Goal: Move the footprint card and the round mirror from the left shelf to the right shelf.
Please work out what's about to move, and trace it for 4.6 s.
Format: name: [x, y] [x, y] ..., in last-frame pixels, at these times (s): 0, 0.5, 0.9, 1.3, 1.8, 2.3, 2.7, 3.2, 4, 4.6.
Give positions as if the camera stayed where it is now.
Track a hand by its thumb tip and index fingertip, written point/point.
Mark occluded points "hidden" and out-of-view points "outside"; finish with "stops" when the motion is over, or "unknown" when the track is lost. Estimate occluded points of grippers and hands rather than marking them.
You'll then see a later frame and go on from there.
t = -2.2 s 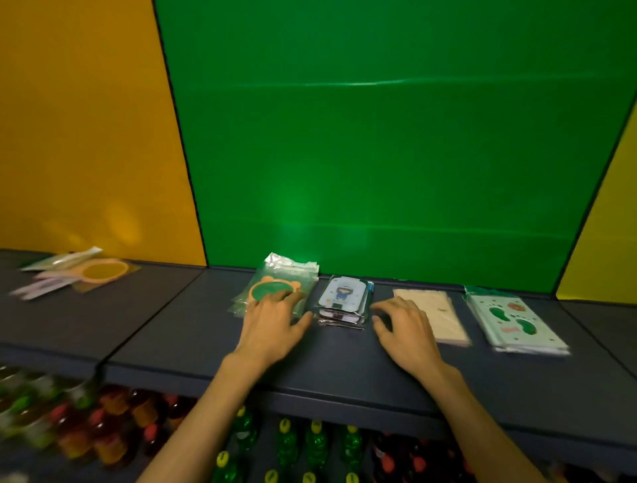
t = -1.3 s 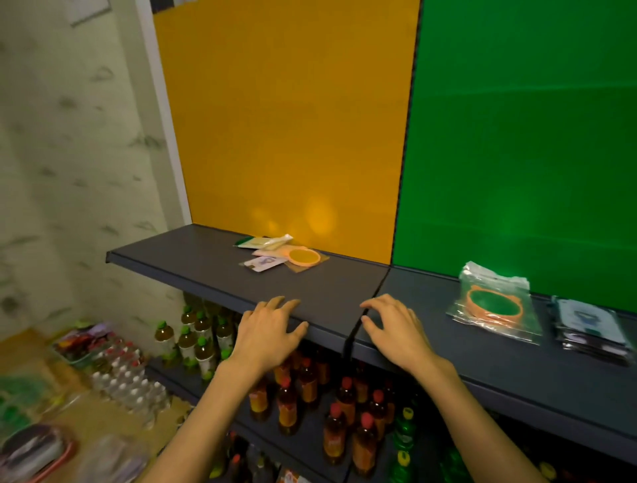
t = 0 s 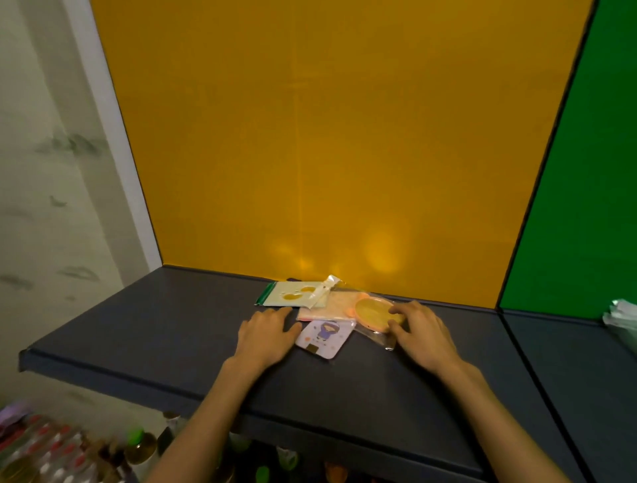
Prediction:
white footprint card packet: [292, 294] [292, 294] [288, 284] [270, 285] [281, 290] [352, 306] [467, 351] outside [618, 323] outside
round orange mirror in clear bag: [376, 314] [376, 314] [373, 312] [368, 317] [369, 331] [428, 365] [593, 439] outside outside outside
left hand: [300, 322]/[291, 308] [292, 293]/[282, 306] [292, 285]/[283, 288] [251, 282]/[256, 282] [270, 291]/[267, 287] [337, 316]/[337, 302] [459, 367]/[461, 349] outside outside outside
right hand: [390, 320]/[390, 308] [385, 317]/[395, 309] [379, 319]/[393, 320] [361, 324]/[384, 315] [369, 328]/[392, 326] [446, 360]/[459, 358] outside outside outside outside

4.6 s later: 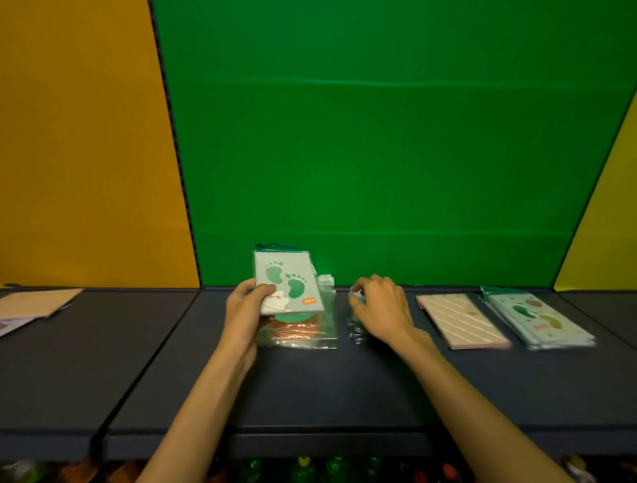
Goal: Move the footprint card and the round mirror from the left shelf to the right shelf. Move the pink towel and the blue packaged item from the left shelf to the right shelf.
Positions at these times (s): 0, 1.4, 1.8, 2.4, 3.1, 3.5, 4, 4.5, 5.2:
white footprint card packet: [288, 281] [525, 315] [522, 310] stops
pink quilted towel packet: [35, 303] [35, 303] [35, 303] [35, 303] [35, 303] [35, 303] [35, 303] [12, 298] outside
left hand: [275, 289]/[275, 283] [534, 312]/[510, 312] [457, 318]/[433, 294] [200, 398]/[183, 359] outside outside outside outside outside
right hand: [352, 294]/[356, 291] [568, 307]/[553, 296] [482, 306]/[467, 294] [260, 368]/[253, 350] [10, 381]/[20, 360] outside/[4, 310] [26, 314]/[42, 301] [13, 317]/[34, 310] outside/[23, 328]

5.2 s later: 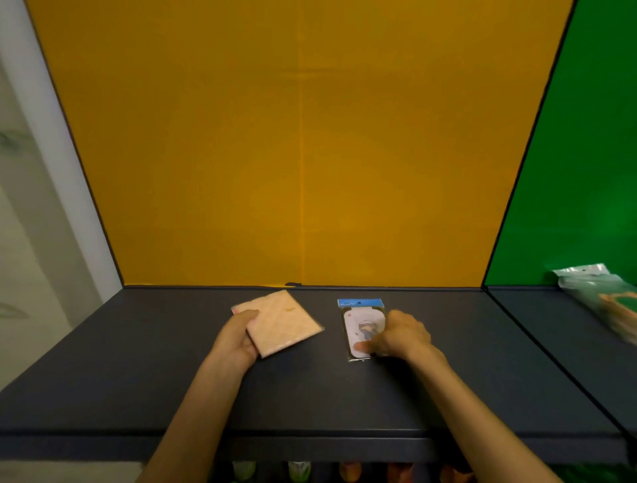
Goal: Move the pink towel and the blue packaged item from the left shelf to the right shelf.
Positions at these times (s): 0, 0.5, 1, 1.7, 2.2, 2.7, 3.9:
pink quilted towel packet: [279, 322] [331, 310] [504, 320] outside outside outside outside
blue-topped cartoon packet: [364, 331] [396, 336] [600, 358] outside outside outside outside
left hand: [263, 317]/[261, 312] [321, 305]/[321, 302] [498, 322]/[491, 310] outside outside outside outside
right hand: [354, 345]/[383, 327] [398, 343]/[414, 339] outside outside outside outside outside

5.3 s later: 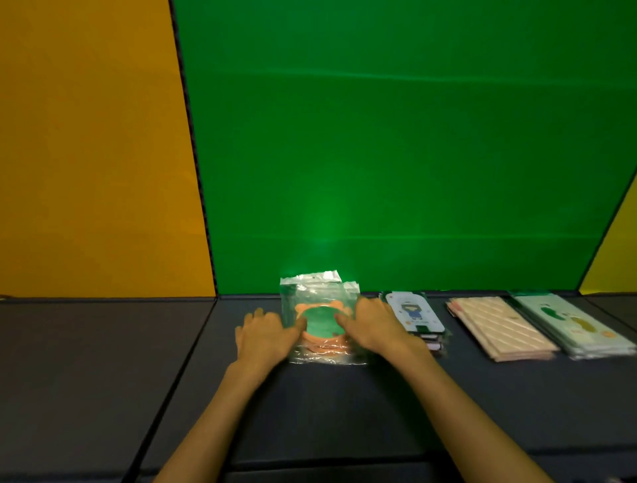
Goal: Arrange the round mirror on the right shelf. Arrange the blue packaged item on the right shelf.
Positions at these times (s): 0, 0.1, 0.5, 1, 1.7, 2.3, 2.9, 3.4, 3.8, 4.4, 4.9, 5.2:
round orange mirror in clear bag: [321, 322] [322, 321] [317, 322] [311, 314] [312, 317] [308, 318] [268, 324] [260, 324] [265, 313] [259, 322] stops
stack of bagged orange mirrors: [322, 334] [322, 334] [317, 329] [311, 300] [312, 304] [309, 305] [270, 325] [261, 330] [264, 319] [259, 331] stops
stack of blue cartoon packets: [417, 329] [417, 329] [417, 329] [417, 329] [417, 329] [417, 329] [417, 329] [417, 329] [417, 329] [417, 329] [418, 330] [404, 322]
left hand: [305, 315]/[277, 333] [307, 318]/[282, 337] [311, 325]/[306, 326] [302, 315]/[286, 282] [306, 322]/[296, 298] [300, 320]/[297, 295] [257, 320]/[250, 323] [252, 318]/[227, 310] [288, 310]/[280, 288] [406, 310]/[379, 295] [417, 316]/[393, 339] [397, 323]/[391, 318]
right hand: [334, 312]/[355, 324] [331, 320]/[352, 333] [321, 327]/[336, 322] [321, 306]/[335, 274] [317, 323]/[323, 298] [321, 326]/[321, 292] [278, 332]/[288, 340] [268, 329]/[285, 337] [312, 303]/[328, 289] [426, 319]/[441, 319] [424, 318]/[442, 332] [414, 320]/[415, 318]

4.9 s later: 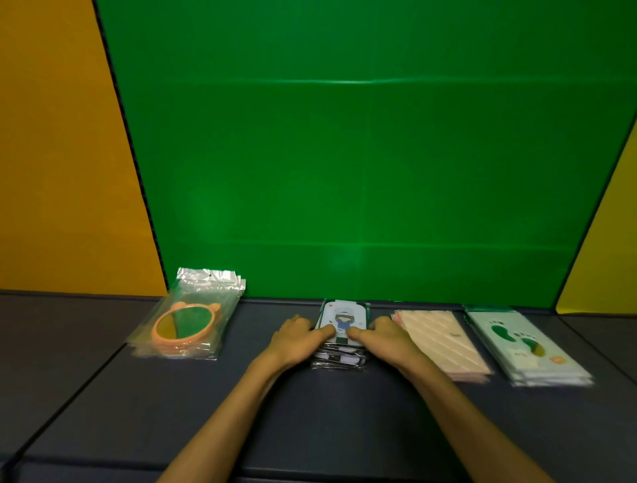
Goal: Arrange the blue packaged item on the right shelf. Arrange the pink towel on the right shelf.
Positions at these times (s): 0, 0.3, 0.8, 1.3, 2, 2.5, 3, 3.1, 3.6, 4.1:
blue-topped cartoon packet: [342, 323] [334, 315] [316, 314] [316, 316] [316, 315] [305, 314] [303, 319] [303, 319] [302, 319] [311, 317]
stack of blue cartoon packets: [340, 342] [333, 332] [315, 304] [319, 305] [319, 305] [305, 319] [303, 336] [303, 336] [302, 337] [310, 337]
left hand: [336, 327]/[315, 349] [322, 333]/[322, 327] [304, 333]/[293, 288] [310, 330]/[301, 291] [304, 330]/[291, 287] [290, 328]/[291, 321] [289, 324]/[290, 338] [292, 325]/[290, 337] [293, 323]/[281, 288] [324, 314]/[317, 282]
right hand: [347, 329]/[362, 345] [337, 331]/[343, 329] [319, 336]/[329, 299] [318, 333]/[335, 293] [324, 332]/[333, 292] [311, 332]/[310, 317] [310, 331]/[306, 335] [309, 330]/[308, 334] [304, 326]/[324, 300] [353, 318]/[367, 295]

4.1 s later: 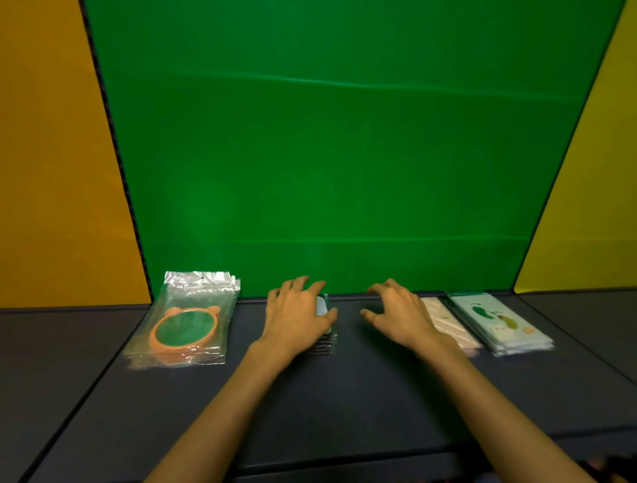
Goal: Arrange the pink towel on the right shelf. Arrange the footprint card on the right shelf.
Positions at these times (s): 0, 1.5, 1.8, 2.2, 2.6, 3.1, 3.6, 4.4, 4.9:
pink quilted towel packet: [447, 324] [430, 321] [413, 300] [415, 303] [415, 305] [410, 301] [405, 299] [399, 317] [403, 316]
stack of blue cartoon packets: [318, 331] [304, 332] stops
stack of pink quilted towel packets: [449, 332] [434, 329] [416, 303] [415, 296] [415, 297] [411, 295] [407, 301] [401, 326] [406, 326]
left hand: [335, 307]/[322, 277] [412, 338]/[397, 328] [397, 330]/[375, 301] [390, 328]/[379, 292] [396, 312]/[367, 282] [387, 319]/[375, 288] [384, 313]/[372, 301] [379, 324]/[365, 335] [387, 320]/[369, 293]
right hand: [360, 308]/[369, 286] [428, 330]/[433, 317] [414, 324]/[416, 294] [417, 321]/[428, 284] [416, 325]/[419, 288] [414, 319]/[413, 301] [415, 323]/[413, 309] [412, 328]/[416, 332] [416, 323]/[420, 309]

